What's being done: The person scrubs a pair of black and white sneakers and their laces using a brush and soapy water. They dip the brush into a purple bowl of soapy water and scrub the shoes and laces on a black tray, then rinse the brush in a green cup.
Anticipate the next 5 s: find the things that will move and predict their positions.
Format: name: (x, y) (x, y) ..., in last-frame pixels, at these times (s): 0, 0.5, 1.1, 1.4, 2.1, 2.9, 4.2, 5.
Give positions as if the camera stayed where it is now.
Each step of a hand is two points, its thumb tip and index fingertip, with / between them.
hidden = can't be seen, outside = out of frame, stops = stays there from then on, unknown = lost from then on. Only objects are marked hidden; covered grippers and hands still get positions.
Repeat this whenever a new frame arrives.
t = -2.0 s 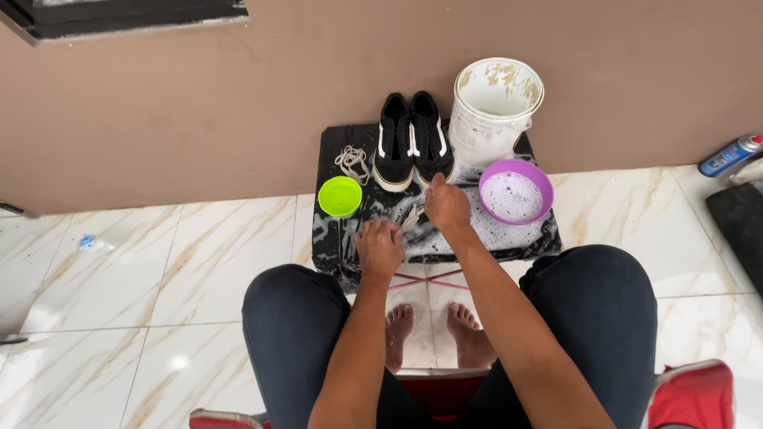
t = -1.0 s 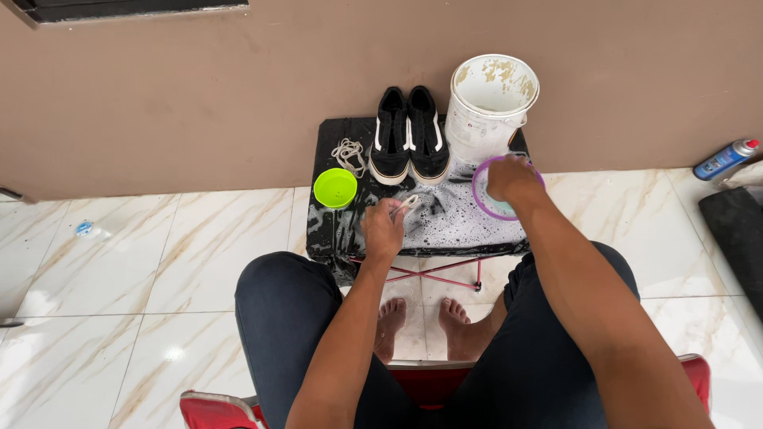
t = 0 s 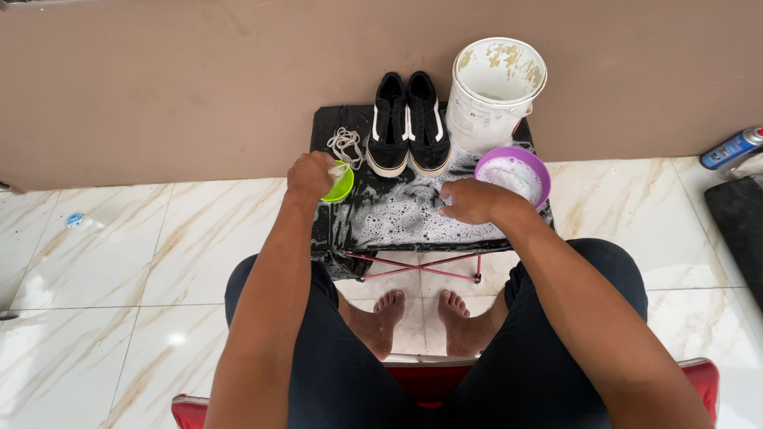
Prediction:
purple bowl: (513, 180) (513, 180) (513, 180) (513, 180) (511, 181) (570, 189) (387, 204) (383, 205)
small scrub brush: (508, 180) (508, 180) (508, 180) (508, 180) (506, 185) (567, 192) (382, 211) (373, 212)
left hand: (331, 172)/(334, 164) (379, 183)/(370, 144) (406, 207)/(390, 187) (417, 209)/(413, 188) (430, 212)/(402, 186) (464, 214)/(439, 188) (412, 260)/(405, 250) (433, 177)/(428, 153)
right hand: (443, 211)/(444, 198) (439, 200)/(441, 196) (431, 204)/(437, 187) (428, 229)/(411, 208) (544, 185)/(542, 171) (607, 200)/(601, 189) (418, 207)/(417, 196) (419, 228)/(420, 197)

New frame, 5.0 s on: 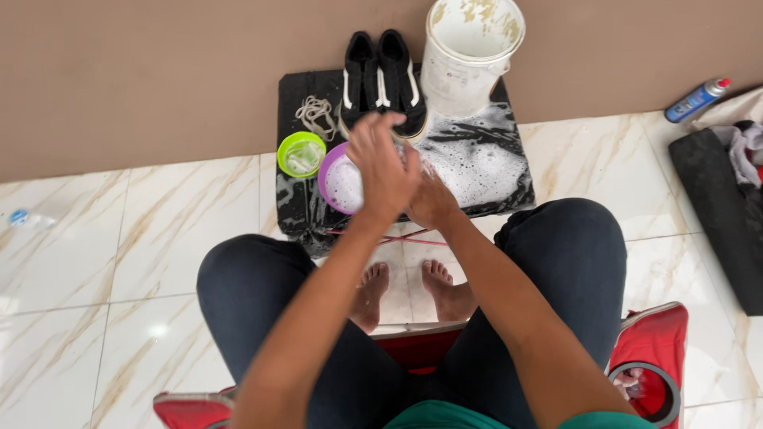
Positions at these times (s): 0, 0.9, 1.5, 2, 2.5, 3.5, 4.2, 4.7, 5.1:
white shoelace: (315, 116) (315, 116) (315, 116) (315, 116) (315, 116) (315, 116) (315, 116) (315, 116) (313, 98)
purple bowl: (351, 180) (351, 180) (351, 180) (351, 180) (365, 170) (476, 154) (495, 148) (503, 143) (503, 143)
small scrub brush: (347, 185) hidden hidden hidden hidden (469, 160) (489, 153) (495, 152) (500, 152)
left hand: (407, 144)/(400, 117) (399, 130)/(406, 104) (405, 139)/(411, 113) (400, 147)/(404, 121) (363, 159)/(350, 155) (413, 186)/(407, 173) (422, 203)/(409, 174) (349, 110)/(349, 110) (328, 116)/(327, 113)
right hand: (396, 199)/(395, 166) (422, 160)/(438, 126) (490, 146)/(495, 109) (527, 137)/(552, 116) (415, 140)/(429, 155) (499, 140)/(497, 150) (523, 145)/(523, 146) (490, 127)/(493, 129) (413, 184)/(405, 163)

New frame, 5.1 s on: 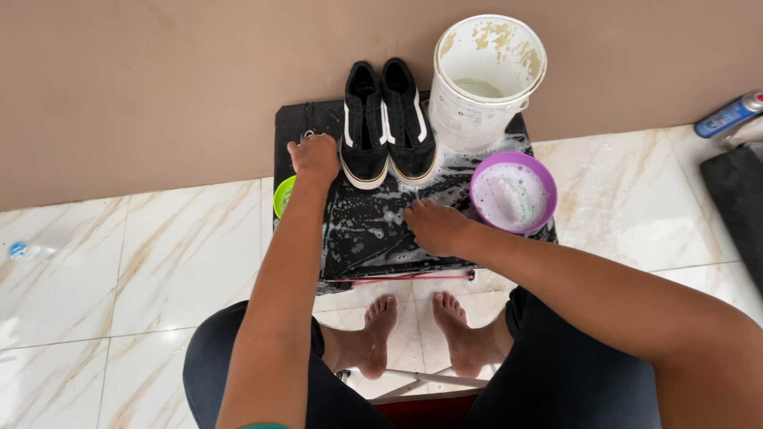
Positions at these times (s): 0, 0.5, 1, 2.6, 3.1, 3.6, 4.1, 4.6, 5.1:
white shoelace: (309, 136) (325, 153) (378, 217) (328, 174) (382, 217) (404, 342) (392, 273) (391, 255) (388, 239)
left hand: (325, 154)/(324, 149) (322, 99)/(315, 107) (385, 46)/(355, 71) unknown
right hand: (416, 235)/(408, 210) (415, 224)/(413, 202) (374, 108)/(370, 118) (447, 156)/(439, 178) (418, 206)/(410, 196) (429, 185)/(418, 153) (442, 230)/(421, 217) (432, 197)/(430, 184) (436, 170)/(416, 161)

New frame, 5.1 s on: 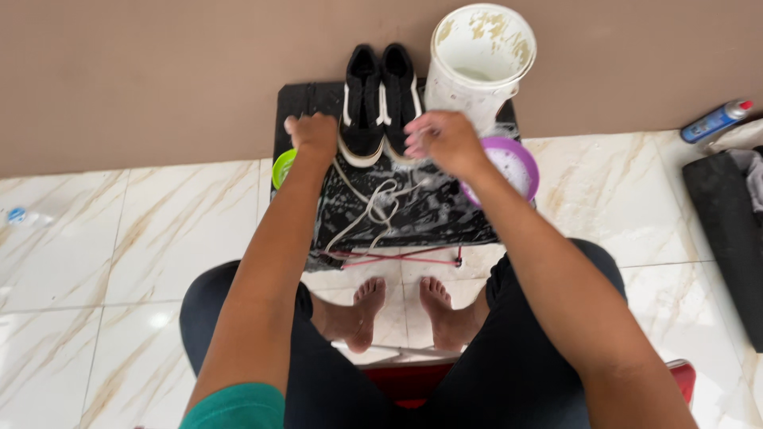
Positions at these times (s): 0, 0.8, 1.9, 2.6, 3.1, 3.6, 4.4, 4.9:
white shoelace: (379, 203) (379, 199) (383, 192) (390, 157) (375, 95) (395, 136) (381, 181) (375, 193)
left hand: (325, 131)/(324, 136) (336, 139)/(327, 136) (390, 122)/(376, 116) (392, 155)/(366, 185) (368, 65)/(358, 113) (393, 84)/(414, 106) (423, 117)/(390, 153) (418, 106)/(395, 109)
right hand: (426, 138)/(409, 130) (408, 158)/(407, 156) (394, 122)/(390, 121) (563, 22)/(553, 32) (485, 87)/(478, 91) (409, 167)/(397, 167) (425, 168)/(407, 160) (368, 161)/(364, 146)

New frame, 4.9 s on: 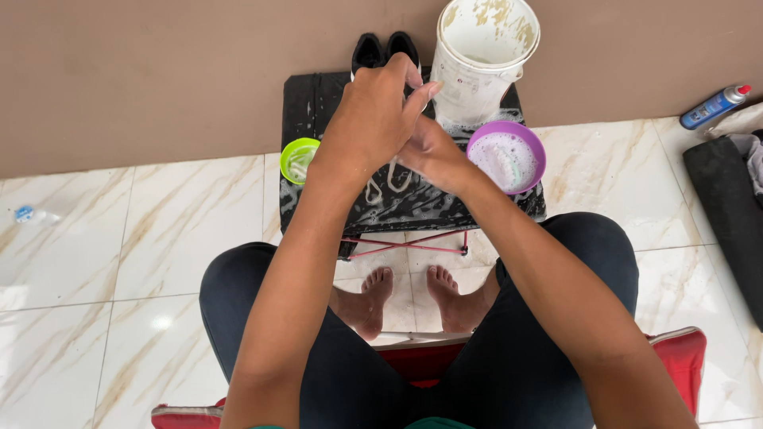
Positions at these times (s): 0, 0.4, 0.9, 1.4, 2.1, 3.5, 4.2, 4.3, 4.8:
white shoelace: (393, 176) (411, 155) (397, 124) (420, 142) (422, 152) (398, 178) (395, 177) (397, 179) (380, 189)
small scrub brush: (503, 163) (503, 163) (503, 163) (503, 163) (503, 163) (500, 158) (493, 152) (485, 137) (394, 177)
left hand: (437, 87)/(414, 91) (408, 66)/(398, 62) (362, 116)/(362, 115) (424, 145)/(434, 132) (408, 161)/(420, 164) (380, 196)/(370, 176) (374, 193)/(371, 188) (376, 192)/(374, 188) (377, 196)/(378, 197)
right hand: (386, 146)/(380, 132) (395, 128)/(386, 137) (449, 77)/(425, 99) (429, 92)/(405, 104) (425, 111)/(409, 119) (499, 159)/(511, 146) (497, 133)/(514, 128) (474, 131)/(495, 128) (385, 176)/(399, 173)

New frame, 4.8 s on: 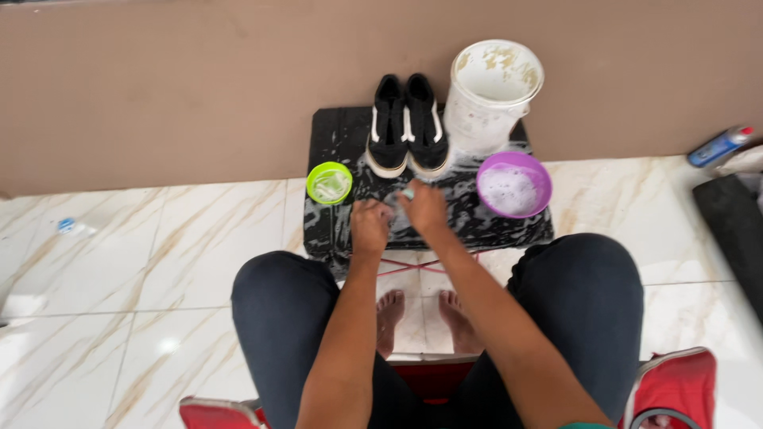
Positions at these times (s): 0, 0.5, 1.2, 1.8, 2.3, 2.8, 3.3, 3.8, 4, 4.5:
white shoelace: (392, 206) (406, 207) (401, 212) (392, 217) (396, 215) (409, 209) (399, 212) (390, 221) (410, 211) (404, 212)
small scrub brush: (407, 194) (424, 190) (413, 191) (399, 205) (410, 197) (426, 181) (417, 189) (393, 205) (433, 182) (419, 181)
right hand: (398, 194)/(411, 192) (419, 192)/(429, 185) (406, 197)/(417, 189) (386, 200)/(398, 197) (398, 199)/(411, 197) (423, 185)/(435, 185) (404, 190)/(416, 191) (385, 203)/(396, 206) (430, 182)/(441, 174) (410, 185)/(424, 185)

